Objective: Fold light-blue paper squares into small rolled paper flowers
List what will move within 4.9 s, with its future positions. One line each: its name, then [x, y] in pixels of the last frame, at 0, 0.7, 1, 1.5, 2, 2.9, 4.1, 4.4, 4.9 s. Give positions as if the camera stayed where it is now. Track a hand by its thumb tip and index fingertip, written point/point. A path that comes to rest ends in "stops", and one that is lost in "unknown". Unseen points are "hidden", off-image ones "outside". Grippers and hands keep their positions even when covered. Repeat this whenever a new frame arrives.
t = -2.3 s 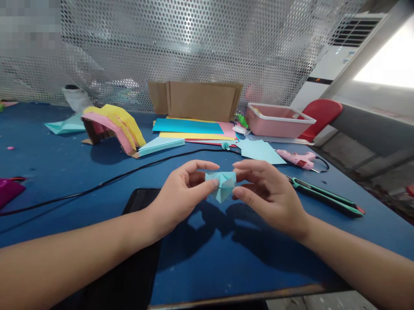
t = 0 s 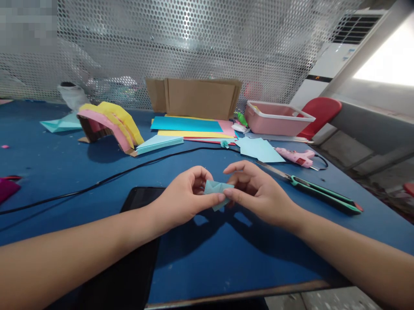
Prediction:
left hand: [229, 196]/[211, 187] [226, 192]/[210, 182] [229, 198]/[216, 184] [224, 187]/[221, 177] [221, 179]/[217, 175] [226, 201]/[218, 187] [229, 192]/[218, 176] [232, 198]/[227, 178] [226, 198]/[228, 179]
right hand: [223, 191]/[225, 176] [225, 198]/[236, 197] [230, 181]/[239, 202] [227, 186]/[219, 182] [231, 185]/[226, 190] [225, 195]/[230, 199] [230, 190]/[230, 189] [231, 191]/[234, 196] [231, 194]/[221, 196]

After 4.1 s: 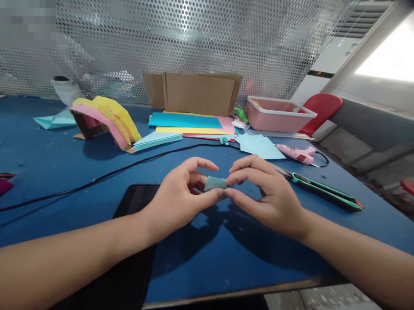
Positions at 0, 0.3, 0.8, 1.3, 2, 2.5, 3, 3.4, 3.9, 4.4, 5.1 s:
folded light-blue paper: [216, 184] [219, 187] [221, 192] [223, 187] [224, 185] [229, 194] [231, 200] [235, 212] [230, 197] [228, 194] [225, 191]
left hand: [228, 190]/[217, 173] [231, 197]/[226, 175] [225, 197]/[227, 177] [230, 189]/[223, 174] [228, 190]/[224, 193] [231, 191]/[224, 194] [240, 207]/[228, 204] [236, 223]/[213, 194] [229, 194]/[217, 192] [228, 188]/[213, 191] [226, 185]/[212, 166]
right hand: [229, 188]/[229, 188] [231, 189]/[233, 195] [230, 192]/[220, 195] [235, 187]/[222, 179] [232, 191]/[229, 195] [242, 202]/[233, 193] [236, 201]/[236, 202] [233, 213]/[234, 219] [229, 199]/[238, 200] [229, 196]/[236, 196] [228, 202]/[226, 188]

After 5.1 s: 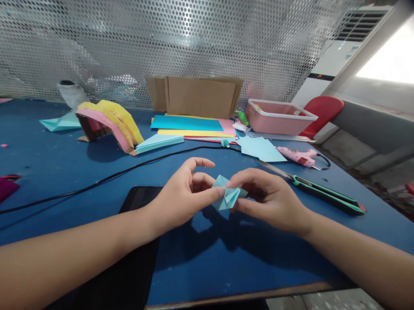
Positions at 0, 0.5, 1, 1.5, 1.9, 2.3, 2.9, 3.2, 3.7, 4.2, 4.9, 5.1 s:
folded light-blue paper: [227, 194] [229, 182] [233, 186] [218, 180] [220, 186] [219, 189] [226, 194] [227, 199] [226, 197] [229, 195] [229, 187] [223, 180]
left hand: [228, 188]/[214, 169] [229, 191]/[216, 171] [232, 200]/[218, 186] [230, 189]/[225, 176] [231, 199]/[222, 196] [228, 202]/[222, 201] [227, 190]/[227, 204] [231, 189]/[229, 206] [225, 191]/[223, 207] [227, 187]/[225, 202] [223, 175]/[222, 191] [223, 169]/[218, 188]
right hand: [230, 204]/[228, 191] [229, 188]/[240, 182] [228, 194]/[236, 197] [230, 186]/[232, 188] [236, 186]/[235, 186] [233, 194]/[230, 195] [243, 191]/[228, 196] [246, 199]/[230, 204] [232, 194]/[238, 201] [239, 191]/[243, 201] [244, 189]/[254, 197] [246, 174]/[250, 177]

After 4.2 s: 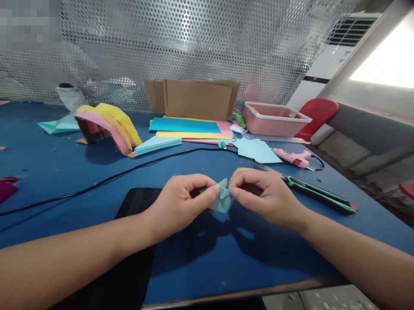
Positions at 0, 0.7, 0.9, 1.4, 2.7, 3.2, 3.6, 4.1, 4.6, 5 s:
folded light-blue paper: [222, 196] [220, 188] [215, 182] [220, 193] [213, 184] [209, 194] [207, 191] [210, 196] [209, 197] [212, 186]
left hand: [220, 188]/[218, 203] [215, 177]/[214, 193] [216, 172]/[211, 189] [229, 185]/[218, 181] [214, 178]/[214, 171] [217, 181]/[214, 179] [215, 178]/[211, 178] [215, 180]/[212, 184] [215, 184]/[212, 186] [215, 184]/[213, 175]
right hand: [231, 192]/[234, 201] [235, 190]/[243, 197] [236, 176]/[240, 179] [227, 183]/[224, 167] [224, 189]/[219, 168] [219, 205]/[214, 202] [216, 212]/[211, 199] [214, 217]/[213, 198] [221, 200]/[212, 205] [221, 188]/[219, 192]

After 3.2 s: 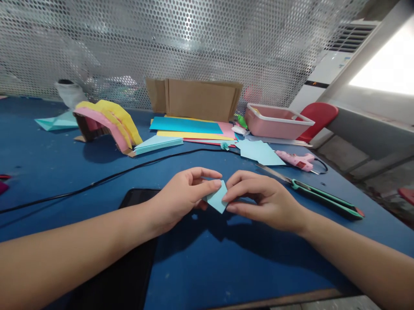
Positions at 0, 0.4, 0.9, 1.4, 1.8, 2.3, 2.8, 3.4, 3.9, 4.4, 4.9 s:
folded light-blue paper: [217, 196] [215, 194] [219, 199] [218, 200] [220, 188] [224, 196] [222, 199] [226, 201] [225, 201] [223, 189] [220, 195]
left hand: [226, 182]/[222, 180] [225, 180]/[219, 180] [224, 182]/[220, 186] [224, 186]/[219, 189] [224, 186]/[221, 176] [233, 197]/[223, 186] [232, 197]/[230, 187] [234, 201]/[228, 179] [230, 199]/[229, 176] [231, 194]/[214, 188] [234, 209]/[223, 192]
right hand: [229, 209]/[224, 206] [225, 217]/[220, 203] [223, 223]/[221, 201] [231, 204]/[222, 209] [231, 191]/[228, 195] [229, 200]/[235, 200] [235, 197]/[236, 204] [230, 201]/[229, 182] [233, 199]/[228, 176] [233, 197]/[234, 180] [234, 197]/[233, 197]

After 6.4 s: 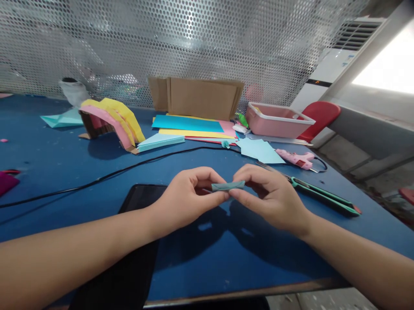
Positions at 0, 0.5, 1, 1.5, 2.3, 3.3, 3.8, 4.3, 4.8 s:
folded light-blue paper: [228, 186] [233, 184] [228, 182] [224, 181] [223, 184] [223, 191] [231, 198] [227, 182] [229, 187]
left hand: [235, 195]/[223, 194] [235, 192]/[227, 195] [228, 177]/[226, 171] [226, 180]/[222, 173] [232, 195]/[229, 177] [232, 192]/[224, 181] [232, 193]/[229, 190] [230, 190]/[217, 180] [231, 189]/[223, 172]
right hand: [232, 190]/[234, 195] [237, 185]/[235, 188] [239, 191]/[223, 194] [230, 191]/[238, 190] [229, 196]/[240, 186] [232, 190]/[235, 196] [238, 193]/[240, 199] [233, 181]/[237, 182] [240, 186]/[229, 188]

